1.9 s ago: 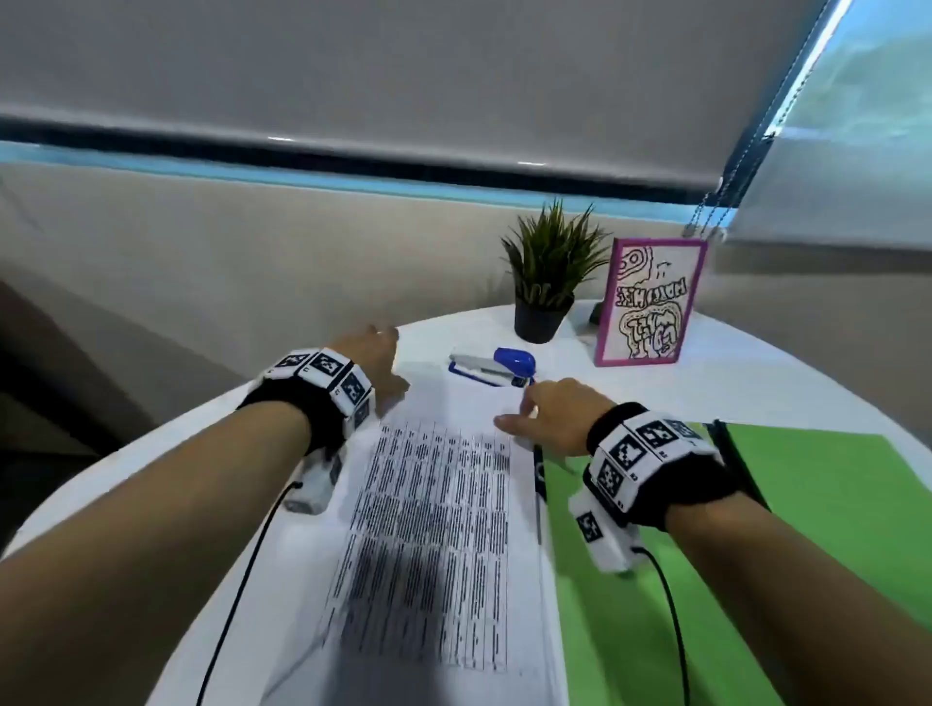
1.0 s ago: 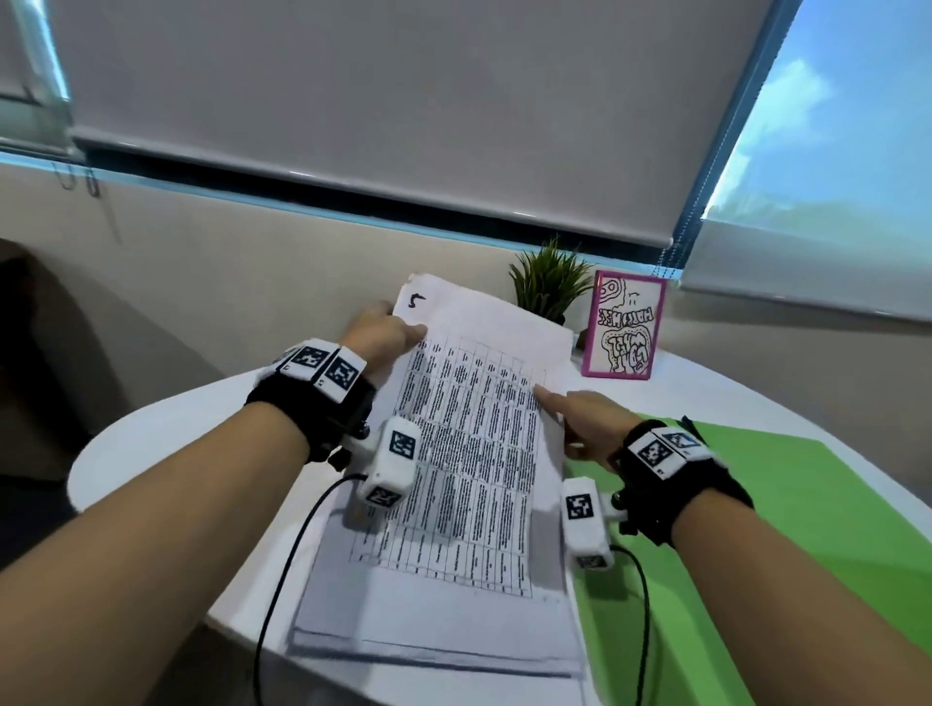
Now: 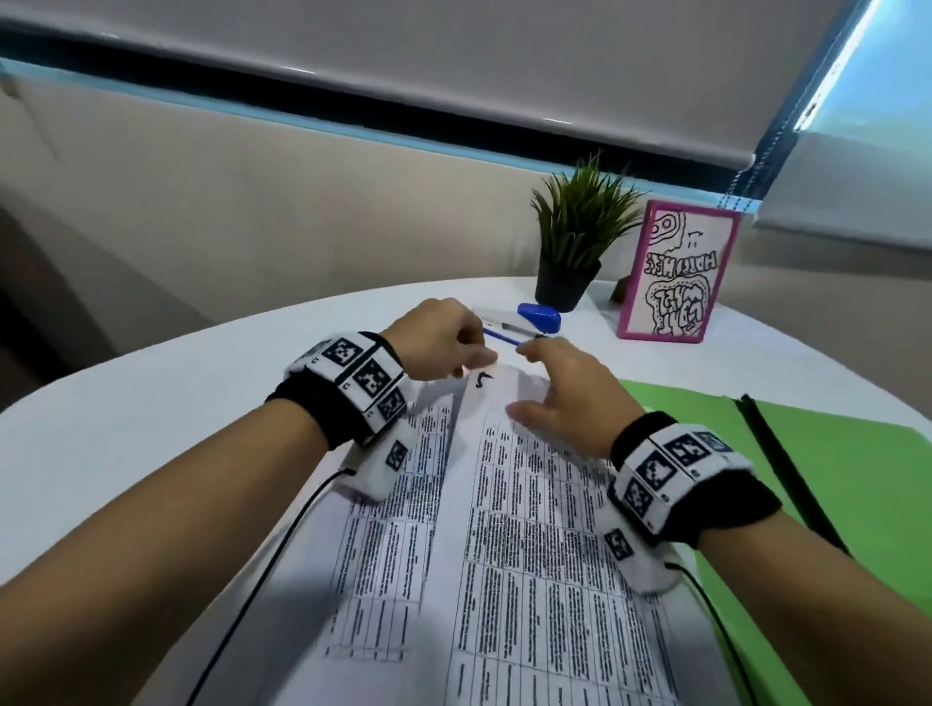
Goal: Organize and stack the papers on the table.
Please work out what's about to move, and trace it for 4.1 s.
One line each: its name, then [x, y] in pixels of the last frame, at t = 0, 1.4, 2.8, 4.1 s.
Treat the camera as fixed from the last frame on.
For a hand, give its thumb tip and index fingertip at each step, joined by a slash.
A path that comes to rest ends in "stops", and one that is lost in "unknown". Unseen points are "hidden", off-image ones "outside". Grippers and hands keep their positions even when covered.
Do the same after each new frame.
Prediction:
stack of printed papers: [539, 560] [502, 512] [540, 272] [530, 550]
left hand: [490, 356]/[478, 364] [422, 433]/[431, 434] [471, 250]/[458, 242] [466, 361]/[462, 344]
right hand: [506, 407]/[516, 351] [501, 364]/[510, 362] [599, 261]/[596, 253] [487, 386]/[487, 353]

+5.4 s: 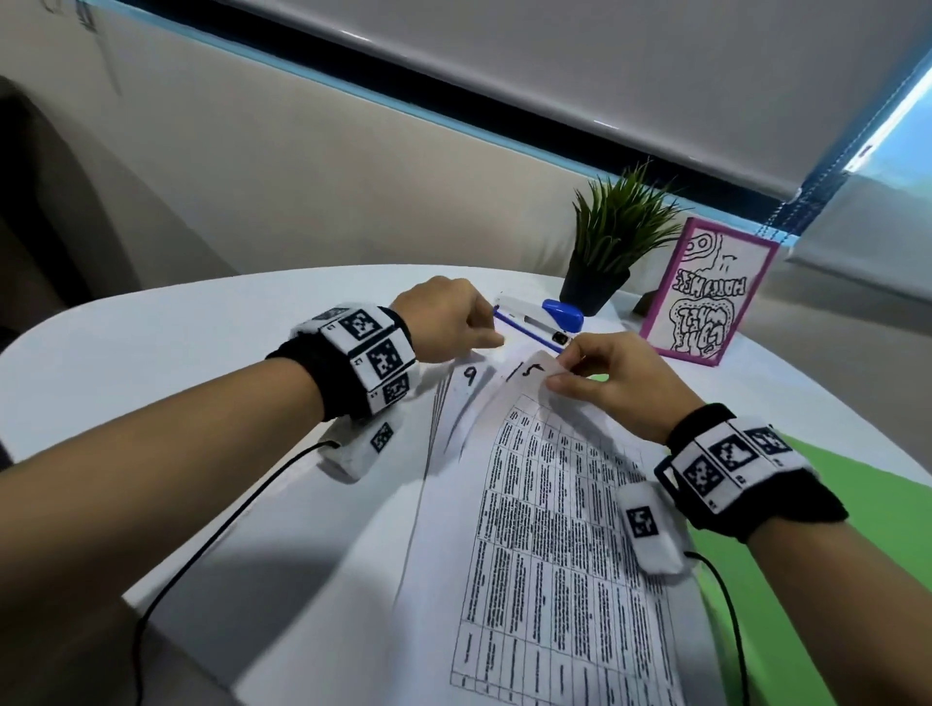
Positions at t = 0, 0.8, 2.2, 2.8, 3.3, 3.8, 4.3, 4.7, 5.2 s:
stack of printed papers: [550, 546] [563, 545] [577, 569] [604, 580] [611, 556] [603, 566] [575, 544] [580, 554] [575, 563]
printed sheet marked 9: [459, 422] [444, 464] [440, 148] [527, 367] [475, 552] hidden hidden hidden hidden
printed sheet marked 3: hidden hidden [447, 434] hidden hidden [450, 450] [452, 441] [457, 445] [435, 218]
left hand: [503, 339]/[488, 346] [494, 299]/[483, 299] [376, 77]/[369, 83] [511, 360]/[478, 365] [524, 455]/[503, 436] [469, 365]/[463, 364] [494, 322]/[479, 337] [501, 373]/[465, 386] [356, 103]/[361, 125]
right hand: [548, 384]/[558, 380] [537, 398]/[543, 392] [577, 409]/[578, 407] [613, 384]/[617, 375] [587, 378]/[597, 366] [567, 384]/[574, 393] [542, 381]/[546, 353] [557, 385]/[555, 369] [552, 369]/[556, 344]

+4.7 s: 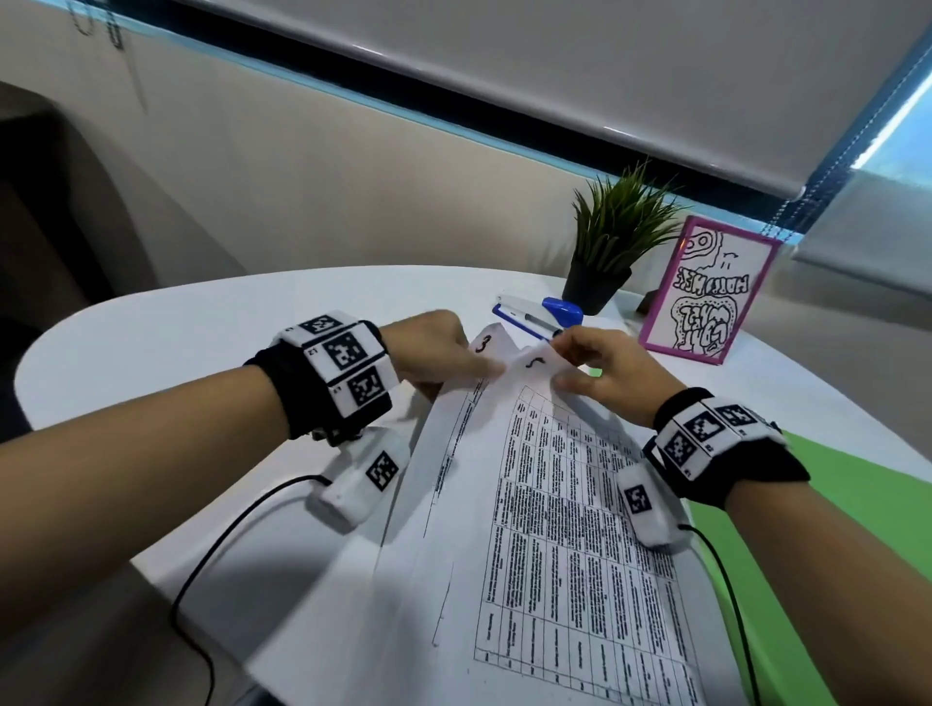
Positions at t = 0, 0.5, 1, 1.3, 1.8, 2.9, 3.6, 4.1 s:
stack of printed papers: [568, 539] [564, 549] [568, 659] [568, 659] [565, 561] [561, 558] [581, 571] [591, 559]
printed sheet marked 3: [454, 437] [429, 216] [542, 389] [563, 533] [579, 560] [576, 548] [586, 555] [613, 549]
printed sheet with table: hidden hidden hidden hidden [453, 432] [462, 150] [546, 338] hidden
left hand: [496, 366]/[462, 379] [355, 109]/[360, 130] [500, 237]/[506, 247] [573, 380]/[544, 395] [475, 353]/[460, 357] [392, 48]/[385, 81] [541, 338]/[523, 353] [508, 354]/[505, 362]
right hand: [553, 380]/[551, 364] [549, 364]/[554, 341] [675, 249]/[700, 225] [605, 374]/[597, 349] [586, 418]/[589, 408] [594, 409]/[611, 408] [630, 388]/[632, 379] [627, 411]/[625, 398]

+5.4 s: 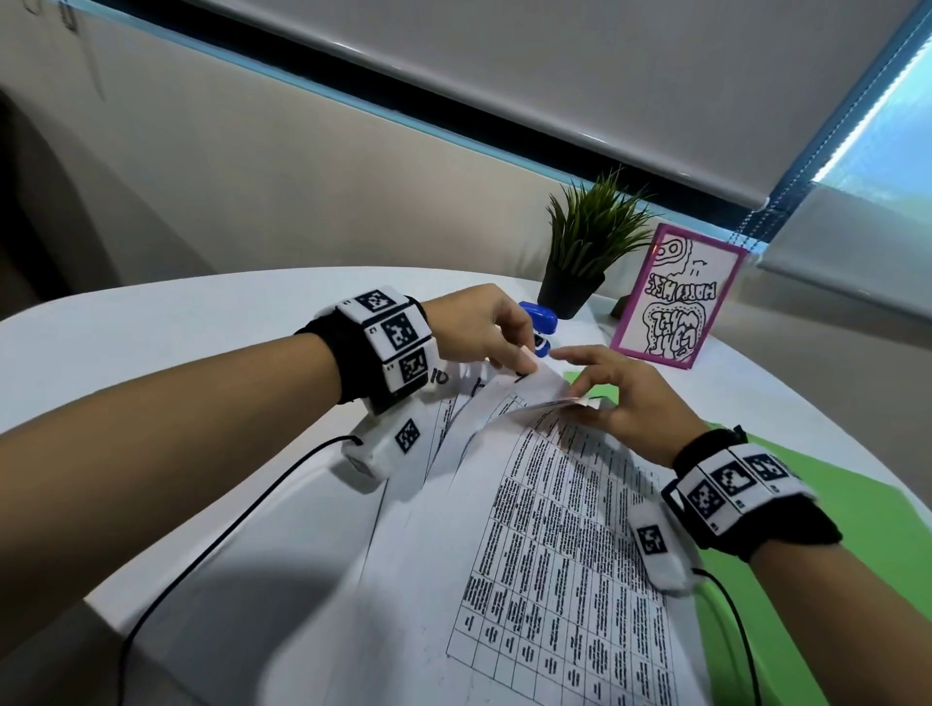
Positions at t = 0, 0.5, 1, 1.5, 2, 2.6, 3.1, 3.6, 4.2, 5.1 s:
stack of printed papers: [553, 553] [556, 561] [556, 557] [558, 564] [557, 568] [546, 583] [546, 551] [521, 528] [523, 548] [496, 524]
printed sheet marked 3: [568, 553] [571, 569] [571, 565] [573, 572] [564, 568] [554, 584] [562, 552] [529, 528] [531, 540] hidden
printed sheet marked 10: [430, 429] [427, 444] [426, 440] [443, 437] [393, 401] [519, 288] [421, 506] hidden hidden hidden
printed sheet marked 2: hidden hidden hidden hidden hidden hidden [443, 367] [431, 408] [408, 382] [497, 511]
left hand: [531, 367]/[520, 362] [445, 361]/[435, 353] [488, 336]/[456, 346] [437, 436]/[412, 425] [388, 362]/[357, 361] [474, 279]/[452, 291] [468, 460]/[456, 473] [451, 344]/[446, 343] [397, 327]/[389, 335] [465, 412]/[454, 417]
right hand: [566, 417]/[568, 411] [586, 431]/[575, 418] [586, 437]/[574, 436] [584, 447]/[573, 437] [577, 449]/[574, 449] [595, 433]/[588, 430] [578, 408]/[568, 379] [568, 407]/[568, 383] [570, 420]/[583, 382] [603, 375]/[605, 377]

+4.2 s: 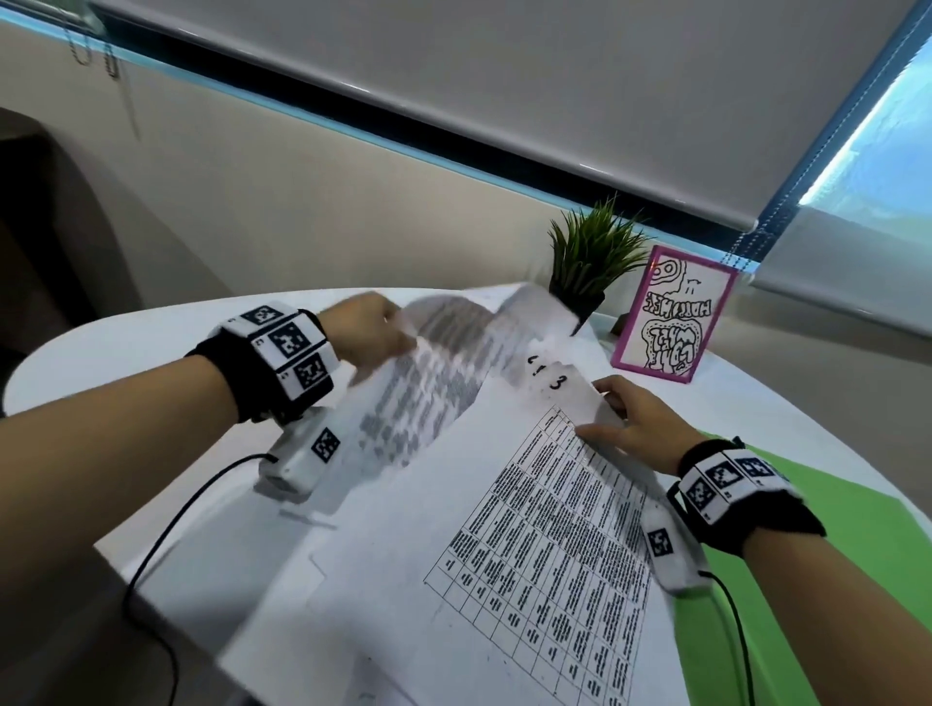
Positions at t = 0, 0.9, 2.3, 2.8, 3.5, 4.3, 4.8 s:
stack of printed papers: [532, 553] [506, 527] [550, 566] [547, 563] [547, 559] [546, 560] [558, 560]
printed sheet marked 2: [422, 393] [506, 513] [564, 564] stops
printed sheet marked 7: hidden hidden hidden hidden [426, 456] [437, 436] [435, 451]
left hand: [411, 343]/[404, 350] [475, 421]/[465, 426] [490, 392]/[494, 390] [485, 380]/[483, 377] [458, 363]/[461, 354] [473, 346]/[452, 355] [456, 374]/[447, 375]
right hand: [574, 430]/[586, 394] [604, 386]/[606, 388] [559, 412]/[562, 407] [576, 432]/[567, 419] [586, 426]/[590, 388] [570, 424]/[582, 415] [597, 435]/[608, 431]

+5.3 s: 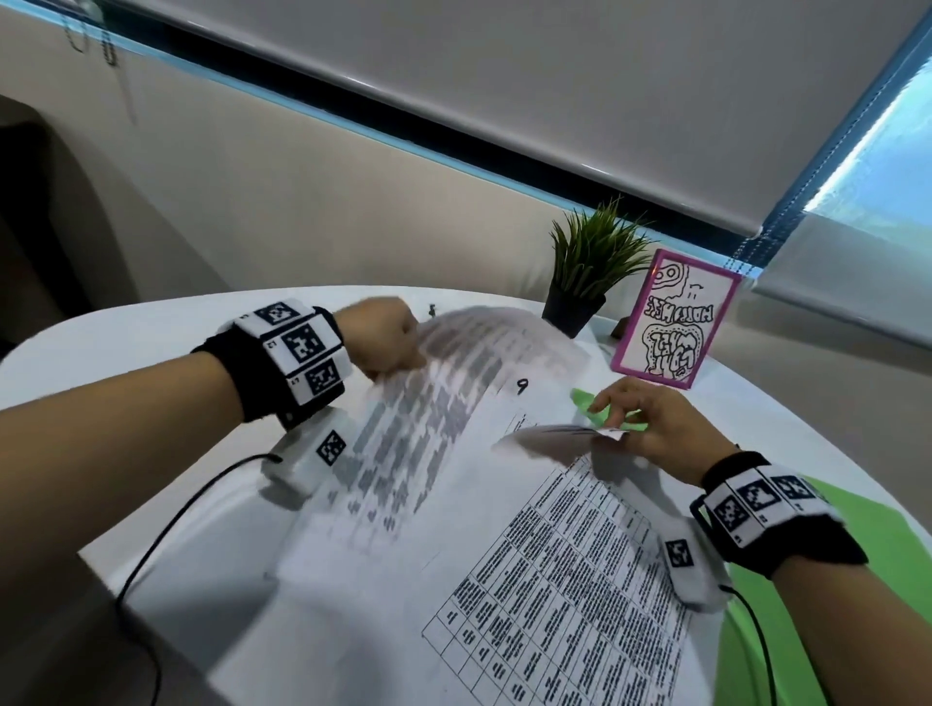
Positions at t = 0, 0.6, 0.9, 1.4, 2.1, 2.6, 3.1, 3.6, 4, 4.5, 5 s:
stack of printed papers: [553, 575] [547, 585] [546, 584] [547, 570] [555, 578] [558, 579] [558, 580] [551, 587] [549, 580] [558, 569] [550, 552]
printed sheet marked 2: [561, 582] [547, 585] [553, 592] [555, 578] [562, 586] [565, 587] [565, 587] [559, 595] [557, 580] [566, 576] [557, 559]
printed sheet marked 7: [422, 422] [513, 235] [528, 329] [467, 478] hidden hidden hidden hidden hidden hidden hidden
printed sheet with scribbled number: hidden [378, 469] [378, 469] [378, 469] [439, 439] [423, 398] [446, 275] [544, 284] [562, 376] hidden hidden
left hand: [419, 358]/[399, 368] [439, 186]/[439, 187] [476, 294]/[451, 317] [492, 450]/[490, 462] [482, 414]/[469, 414] [435, 323]/[412, 328] [400, 295]/[361, 300] [481, 287]/[456, 300] [494, 428]/[481, 434] [460, 497]/[473, 486] [516, 390]/[530, 376]
right hand: [600, 447]/[610, 432] [607, 440]/[619, 439] [613, 435]/[627, 434] [600, 419]/[614, 417] [627, 457]/[601, 447] [620, 456]/[599, 445] [629, 456]/[605, 449] [620, 452]/[597, 440] [637, 427]/[614, 415] [635, 420]/[617, 415] [626, 416]/[616, 365]

